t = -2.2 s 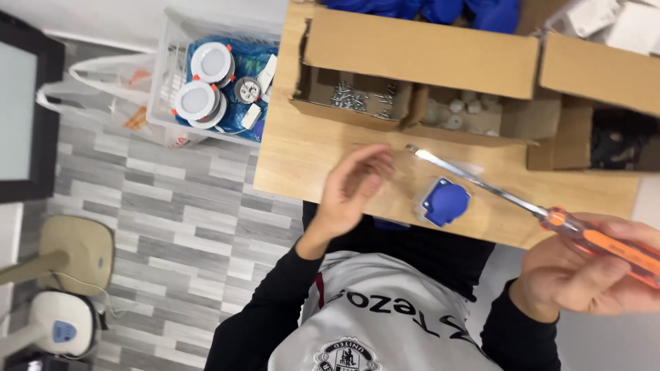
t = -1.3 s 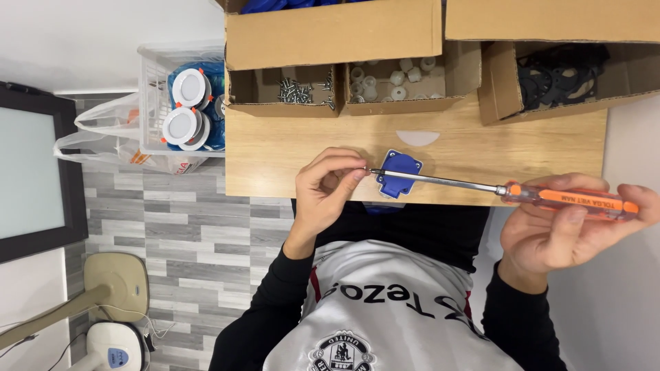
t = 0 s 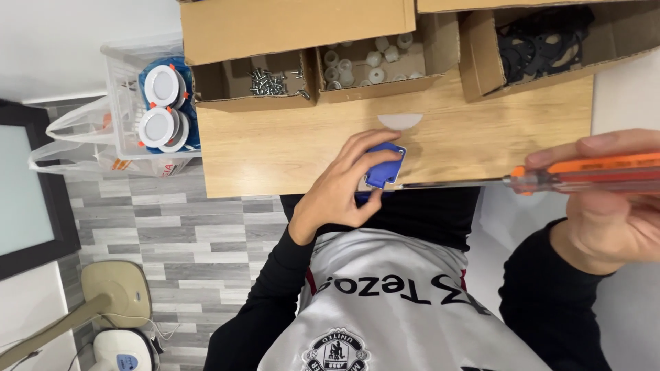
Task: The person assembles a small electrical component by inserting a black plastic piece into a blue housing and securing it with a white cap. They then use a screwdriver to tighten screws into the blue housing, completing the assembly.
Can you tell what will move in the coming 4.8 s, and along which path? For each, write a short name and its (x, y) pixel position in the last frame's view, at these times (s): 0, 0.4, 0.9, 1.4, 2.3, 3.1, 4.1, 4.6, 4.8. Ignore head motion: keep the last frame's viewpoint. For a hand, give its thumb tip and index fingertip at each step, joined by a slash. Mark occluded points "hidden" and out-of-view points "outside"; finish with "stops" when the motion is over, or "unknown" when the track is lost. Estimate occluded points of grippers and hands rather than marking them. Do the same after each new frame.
orange-handled screwdriver: (516, 180) (489, 169) (449, 176) (460, 177) (466, 180) (460, 178) (454, 181) stops
small metal screw: (390, 188) (409, 175) (411, 172) (414, 169) (412, 172) (416, 171) stops
left hand: (379, 188)/(398, 156) (404, 203)/(395, 159) (411, 199)/(399, 161) stops
right hand: (599, 201)/(577, 150) (521, 181)/(536, 134) (471, 205)/(455, 170) (430, 201)/(503, 150) (434, 191)/(547, 176) (463, 198)/(473, 155) (473, 205)/(472, 177) (400, 213)/(475, 161) (514, 196)/(476, 184)

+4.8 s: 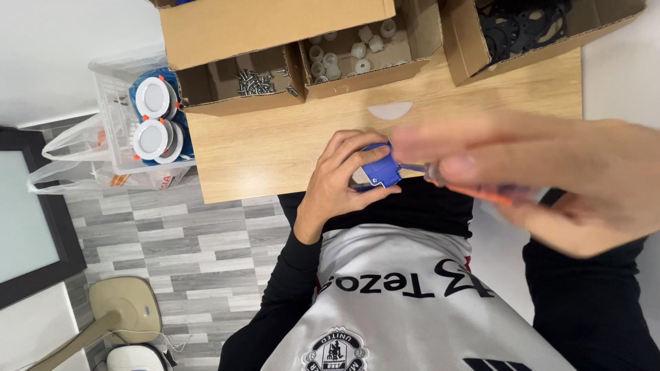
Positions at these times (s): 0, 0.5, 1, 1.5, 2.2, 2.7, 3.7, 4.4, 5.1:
orange-handled screwdriver: (437, 172) (438, 168) (438, 209) (445, 174) (443, 218) (439, 174) (429, 103) (403, 106) (388, 104)
blue and white socket housing: (378, 166) (381, 169) (380, 172) (380, 177) (382, 176) (380, 175) (369, 153) (353, 147) (383, 144)
small metal screw: (398, 166) (404, 182) (405, 234) (406, 230) (422, 260) (417, 226) hidden hidden hidden
left hand: (402, 190)/(387, 150) (404, 193)/(389, 154) (403, 196)/(388, 158) (402, 202)/(388, 161) (405, 201)/(388, 160) (406, 195)/(383, 158) (397, 171)/(363, 125) (369, 155)/(346, 113) (384, 159)/(376, 138)
right hand: (497, 180)/(450, 170) (411, 175)/(440, 137) (454, 207)/(429, 149) (403, 164)/(440, 124) (449, 209)/(439, 164) (410, 147)/(464, 123) (469, 106)/(504, 84) (434, 109)/(440, 104) (383, 167)/(387, 110)

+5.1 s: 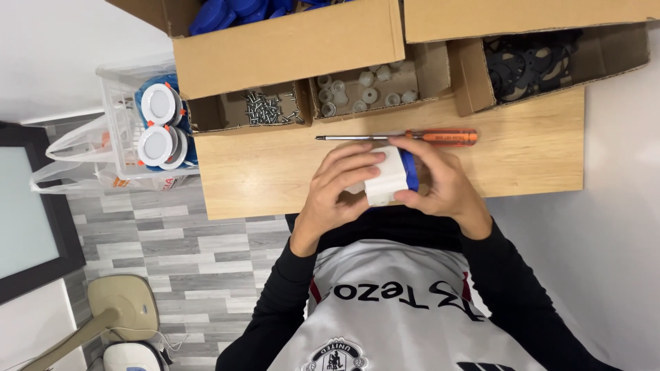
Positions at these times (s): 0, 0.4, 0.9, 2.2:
left hand: (391, 190)/(384, 171) (381, 191)/(369, 139) (388, 205)/(370, 140) (383, 203)/(369, 135)
right hand: (390, 196)/(395, 140) (386, 194)/(399, 154) (388, 195)/(397, 156) (386, 187)/(392, 151)

